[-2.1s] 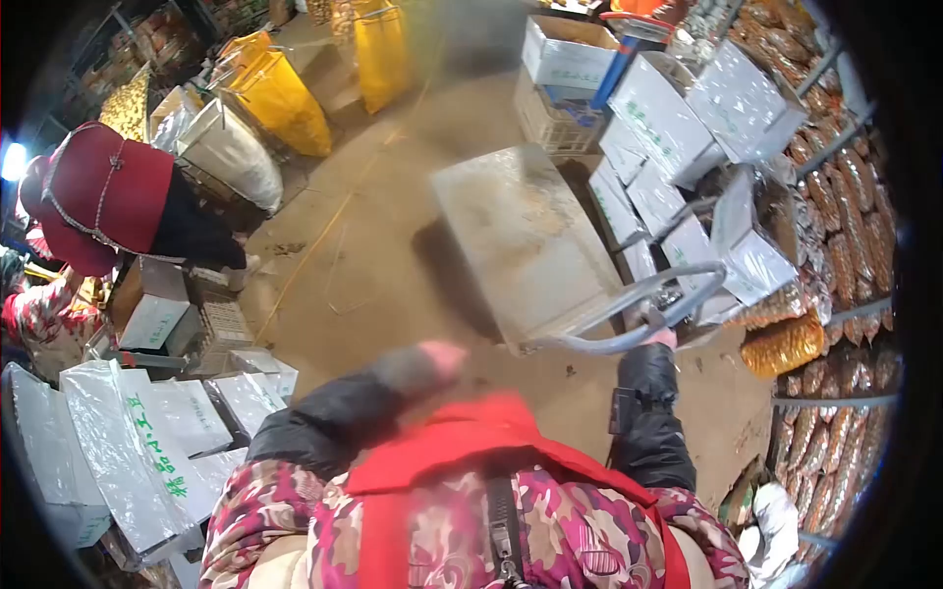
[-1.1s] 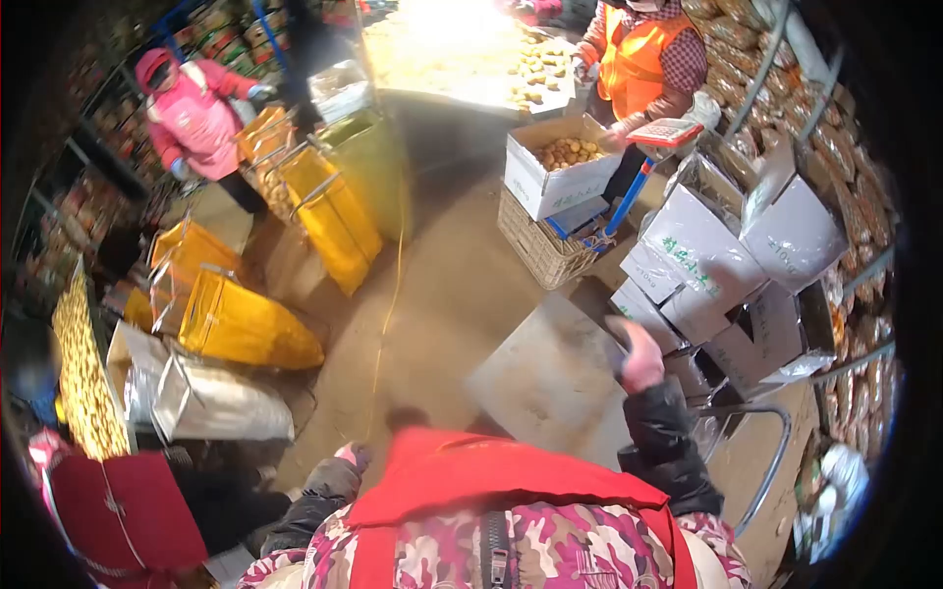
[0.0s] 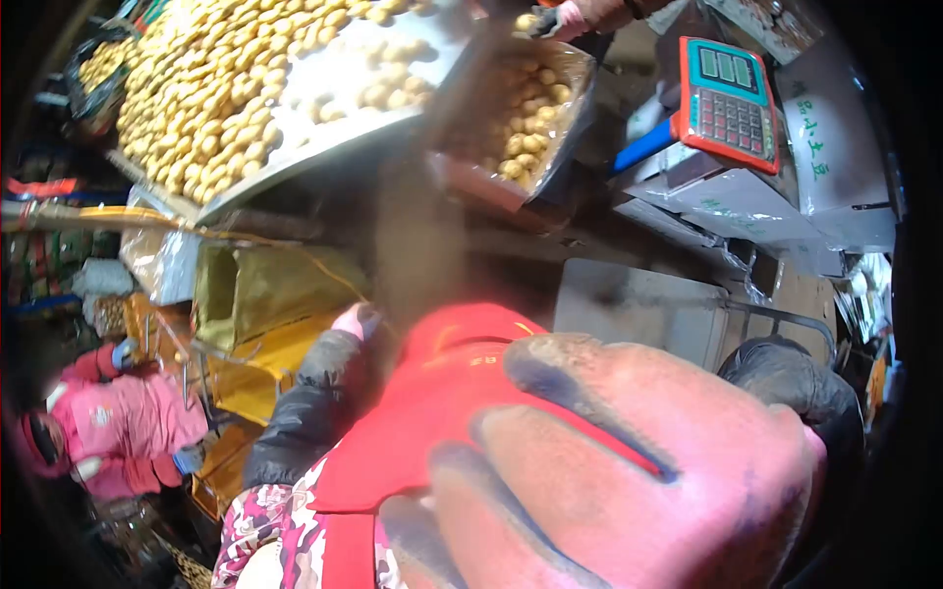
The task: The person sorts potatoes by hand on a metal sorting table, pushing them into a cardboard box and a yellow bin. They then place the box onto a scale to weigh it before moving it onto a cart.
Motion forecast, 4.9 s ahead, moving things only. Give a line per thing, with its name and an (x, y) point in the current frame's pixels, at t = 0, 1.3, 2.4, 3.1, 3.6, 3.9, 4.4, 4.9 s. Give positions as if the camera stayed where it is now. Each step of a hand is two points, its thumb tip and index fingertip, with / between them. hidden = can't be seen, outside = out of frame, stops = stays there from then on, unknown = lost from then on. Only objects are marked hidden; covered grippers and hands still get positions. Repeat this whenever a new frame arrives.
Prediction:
plastic-lined cardboard box of potatoes: (511, 125) (516, 124) (525, 92) (538, 121) (529, 133) (519, 137) (565, 231) (644, 370)
left hand: (378, 316)/(369, 306) (476, 193)/(477, 183) (500, 73)/(499, 52) (517, 70)/(533, 42) (526, 44)/(529, 31) (516, 61)/(510, 51) (509, 132)/(502, 129) (667, 275)/(662, 269)
right hand: (504, 506)/(452, 489) (547, 180)/(543, 188) (475, 131)/(468, 123) (571, 197)/(566, 199) (588, 190)/(583, 205) (529, 211)/(521, 227) (611, 325)/(606, 328) (626, 455)/(616, 457)

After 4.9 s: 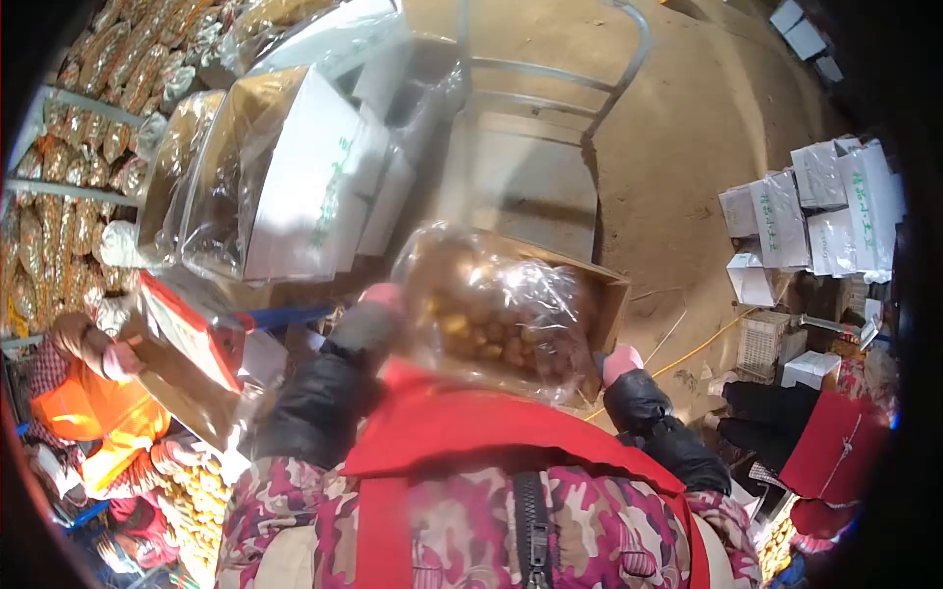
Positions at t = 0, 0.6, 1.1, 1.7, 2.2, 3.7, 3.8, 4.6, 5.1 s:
plastic-lined cardboard box of potatoes: (508, 317) (507, 208) (493, 148) (494, 140) (489, 134) (489, 134) (489, 134) hidden hidden
left hand: (400, 300)/(398, 300) (420, 180)/(415, 182) (409, 146)/(406, 147) (415, 147)/(413, 150) (416, 186)/(415, 192) (371, 562)/(356, 563) (366, 576)/(353, 580) (344, 576)/(333, 585) (308, 563)/(304, 559)
right hand: (599, 353)/(604, 355) (582, 243)/(587, 252) (553, 149)/(564, 155) (561, 161)/(570, 166) (579, 215)/(592, 219) (486, 334)/(489, 327) (423, 430)/(428, 424) (315, 554)/(305, 553) (309, 549)/(297, 545)

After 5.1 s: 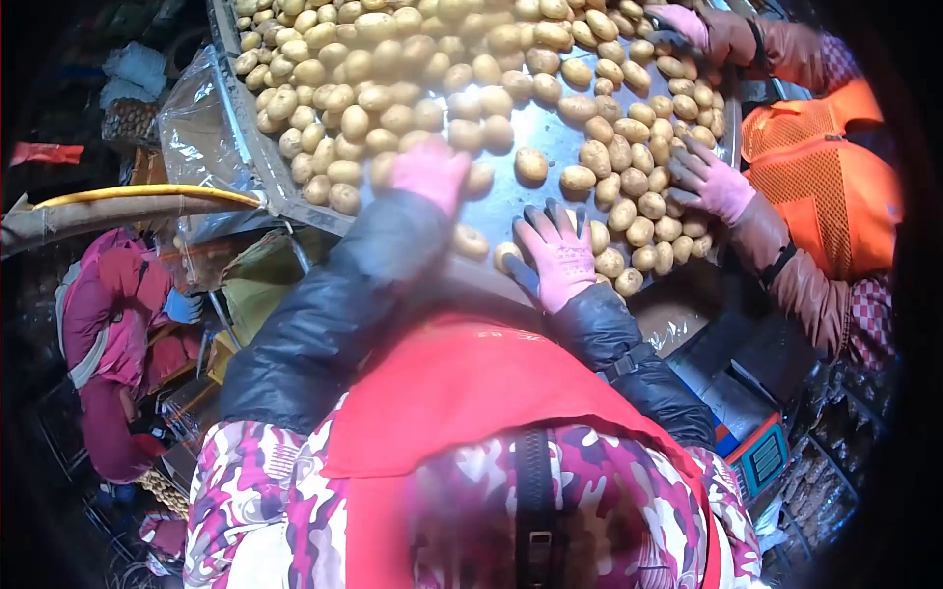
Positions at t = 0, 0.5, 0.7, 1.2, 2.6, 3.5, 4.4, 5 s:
yellow potato: hidden (375, 171) (342, 199) hidden hidden hidden hidden hidden
left hand: (455, 174)/(465, 162) (362, 152)/(398, 151) (340, 186)/(364, 173) (314, 217)/(294, 173) (405, 191)/(420, 155) (478, 208)/(496, 163) (531, 145)/(535, 100) (398, 93)/(395, 55)
right hand: (512, 260)/(525, 223) (522, 232)/(530, 201) (476, 194)/(481, 158) (349, 158)/(341, 130) (535, 78)/(557, 44) (544, 137)/(544, 111) (602, 147)/(592, 134) (517, 83)/(498, 60)

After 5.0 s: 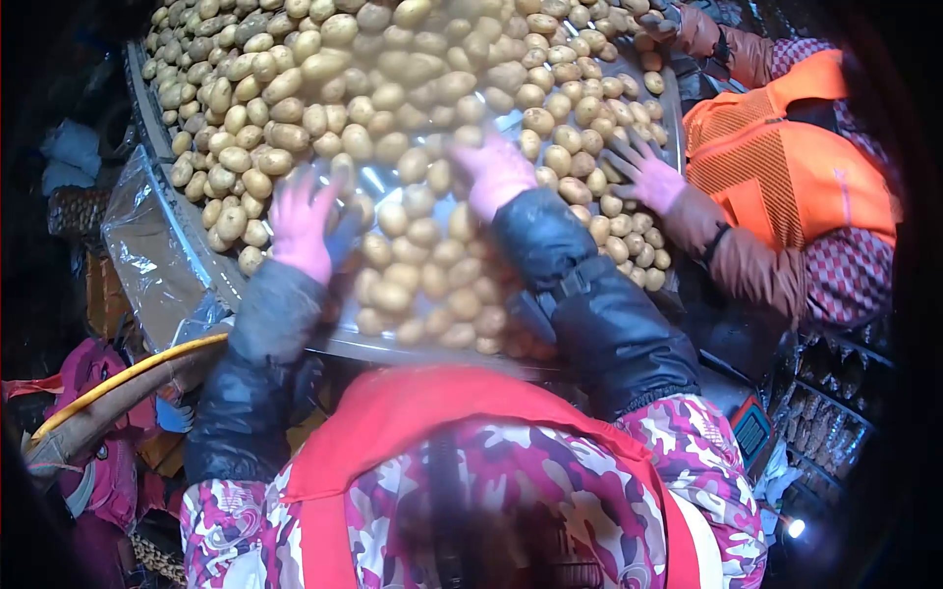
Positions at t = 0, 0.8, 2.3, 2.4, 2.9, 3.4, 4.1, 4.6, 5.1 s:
yellow potato: hidden hidden hidden hidden hidden (358, 231) (266, 363) (260, 460) (235, 478)
handful of small potatoes: hidden hidden hidden hidden (535, 328) (545, 259) (553, 172) (334, 346) (349, 354)
left hand: (353, 211)/(342, 170) (452, 299)/(456, 254) (452, 246)/(439, 181) (467, 254)/(451, 188) (464, 198)/(476, 183) (375, 267)/(368, 206) (287, 367)/(250, 338) (270, 451)/(244, 452) (235, 466)/(218, 471)
right hand: (467, 171)/(445, 148) (478, 135)/(476, 130) (480, 291)/(481, 271) (505, 276)/(508, 257) (527, 310)/(524, 285) (501, 143)/(508, 121) (536, 138)/(533, 126) (304, 314)/(313, 344) (307, 314)/(326, 351)

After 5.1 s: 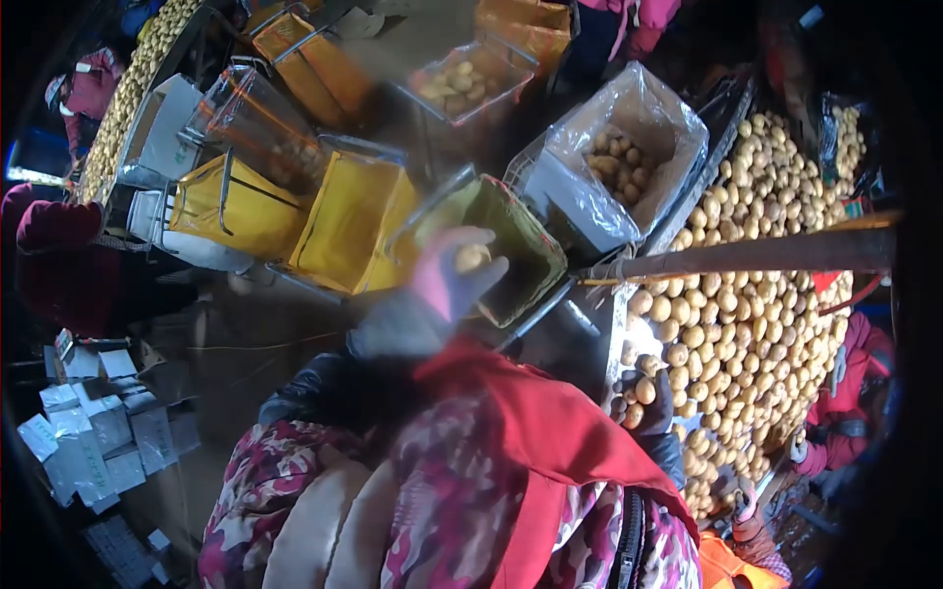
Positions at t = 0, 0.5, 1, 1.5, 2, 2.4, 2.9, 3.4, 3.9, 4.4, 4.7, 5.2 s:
yellow potato: (471, 259) (456, 264) outside hidden hidden hidden hidden hidden hidden hidden hidden hidden
handful of small potatoes: (637, 401) (633, 384) (638, 408) (650, 408) (562, 322) hidden hidden hidden hidden hidden hidden hidden
left hand: (492, 263)/(485, 237) (478, 255)/(476, 258) outside (556, 193)/(558, 174) (570, 291)/(588, 314) (582, 300)/(581, 271) (692, 327)/(703, 295) (634, 430)/(660, 424) (706, 318)/(704, 305) (713, 320)/(716, 301) (688, 322)/(705, 303) (702, 300)/(713, 289)
right hand: (668, 368)/(629, 377) (653, 351)/(617, 366) (667, 378)/(627, 382) (676, 386)/(652, 376) (629, 366)/(633, 340) (632, 419)/(650, 396) (630, 450)/(657, 442) (683, 457)/(695, 470) (712, 365)/(733, 351) (738, 432)/(746, 432) (744, 380)/(761, 379) (678, 448)/(696, 433)

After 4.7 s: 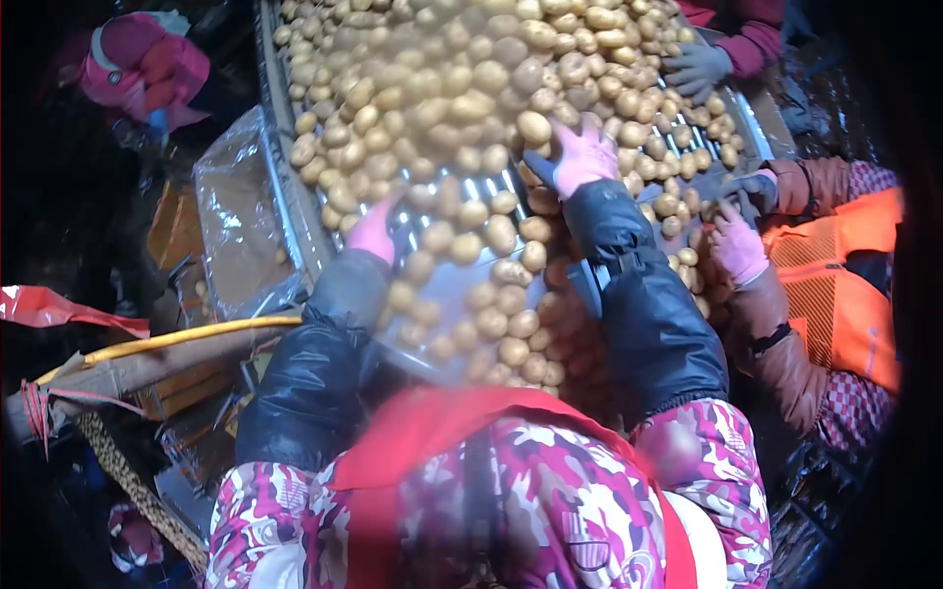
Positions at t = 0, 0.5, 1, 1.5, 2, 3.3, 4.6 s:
left hand: (410, 228)/(402, 191) (402, 190)/(402, 163) (406, 211)/(401, 204) (405, 265)/(413, 259) (384, 324)/(405, 318) (340, 368)/(319, 341) (472, 232)/(470, 186)
right hand: (530, 159)/(555, 117) (570, 300)/(568, 263) (595, 161)/(593, 158) (600, 193)/(616, 186) (412, 285)/(398, 243) (466, 339)/(464, 314) (511, 316)/(500, 285)

